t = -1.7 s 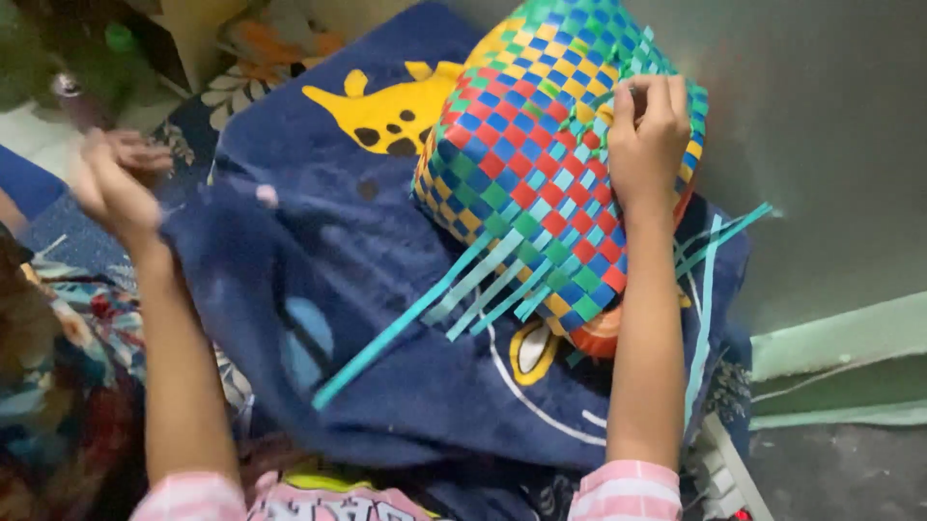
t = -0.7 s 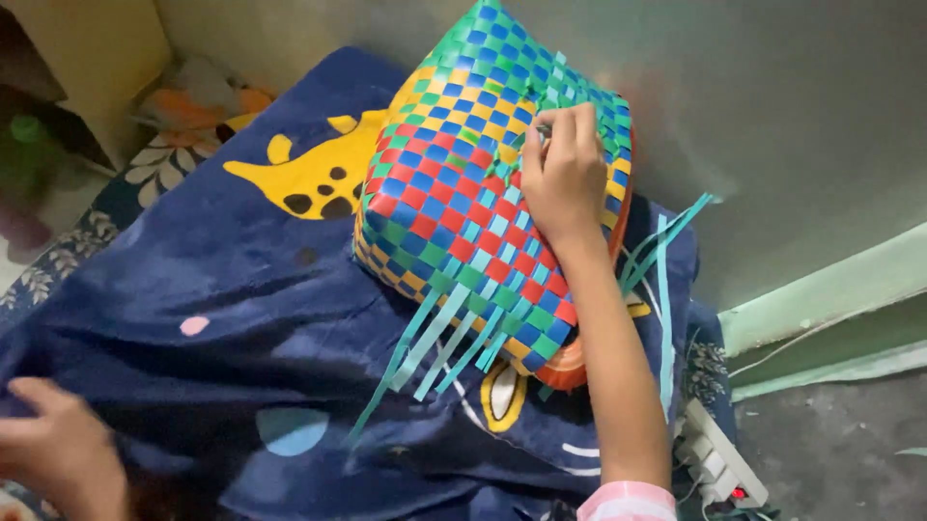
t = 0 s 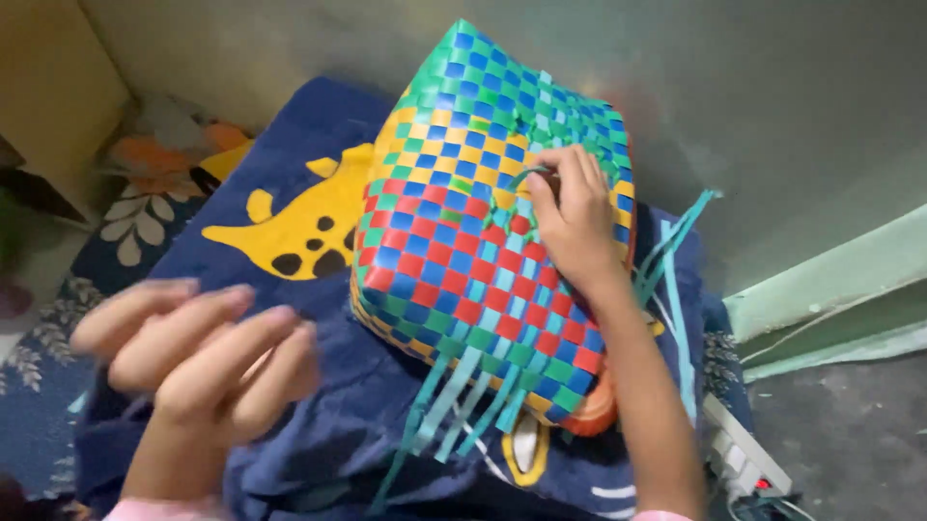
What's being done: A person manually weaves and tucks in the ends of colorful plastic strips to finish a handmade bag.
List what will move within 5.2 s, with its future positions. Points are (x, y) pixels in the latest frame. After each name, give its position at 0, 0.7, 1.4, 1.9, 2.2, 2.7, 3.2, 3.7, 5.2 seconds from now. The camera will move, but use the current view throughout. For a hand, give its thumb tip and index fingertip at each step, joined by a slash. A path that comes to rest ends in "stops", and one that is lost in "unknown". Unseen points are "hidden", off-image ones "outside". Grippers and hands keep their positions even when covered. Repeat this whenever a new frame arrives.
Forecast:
multicolored woven plastic bag: (495, 232) (494, 190) (495, 192) (491, 194) (498, 189) stops
light blue plastic strip: (471, 311) (532, 174) (525, 176) (521, 180) (518, 180) (519, 192) (514, 186) (509, 182) (512, 178)
left hand: (306, 321)/(321, 334) (477, 190)/(474, 170) (465, 189)/(469, 178) (467, 193)/(473, 179) (481, 203)/(470, 181) (464, 197)/(449, 186) (461, 190)/(446, 184) (452, 180)/(467, 164) (454, 182)/(469, 159)
right hand: (532, 186)/(538, 166) (514, 177)/(528, 175) (532, 199)/(559, 179) (524, 197)/(528, 162) (514, 197)/(516, 170) (518, 200)/(521, 180) (512, 190)/(516, 181) (510, 185)/(518, 155) (515, 180)/(515, 170)

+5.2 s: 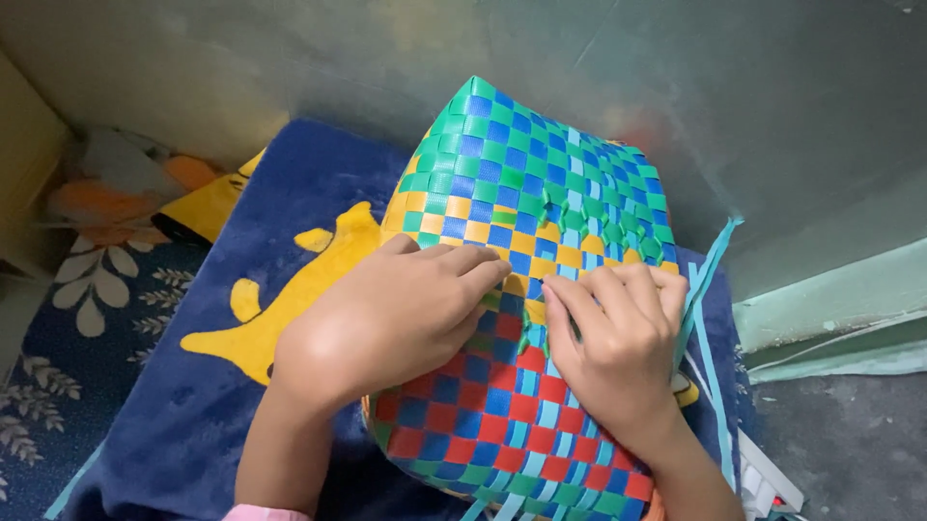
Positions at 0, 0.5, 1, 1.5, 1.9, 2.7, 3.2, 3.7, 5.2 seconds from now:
multicolored woven plastic bag: (524, 304) (524, 312) (531, 320) (533, 333) (527, 325) (514, 294) (518, 306) (521, 303) (527, 322)
light blue plastic strip: (547, 289) (545, 293) (552, 273) (556, 240) (568, 221) (551, 253) (541, 243) (542, 251) (547, 249)
left hand: (474, 306)/(490, 268) (474, 307)/(490, 271) (525, 309)/(498, 233) (500, 359)/(496, 244) (512, 355)/(497, 247) (514, 354)/(495, 243) (516, 346)/(490, 245) (515, 329)/(493, 242) (519, 329)/(494, 245)
right hand: (550, 290)/(551, 279) (547, 294)/(553, 298) (552, 282)/(561, 256) (567, 206)/(583, 211) (552, 241)/(603, 214) (556, 264)/(558, 246) (545, 249)/(553, 207) (551, 261)/(548, 242) (607, 236)/(561, 211)

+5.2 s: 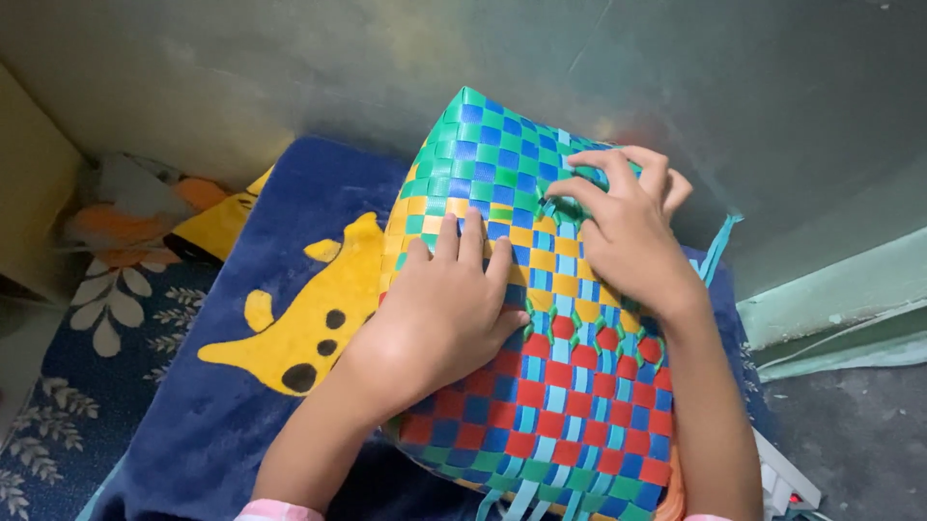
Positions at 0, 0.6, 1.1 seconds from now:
right hand: (601, 223)/(556, 202) (563, 204)/(560, 193) (544, 201)/(552, 197)

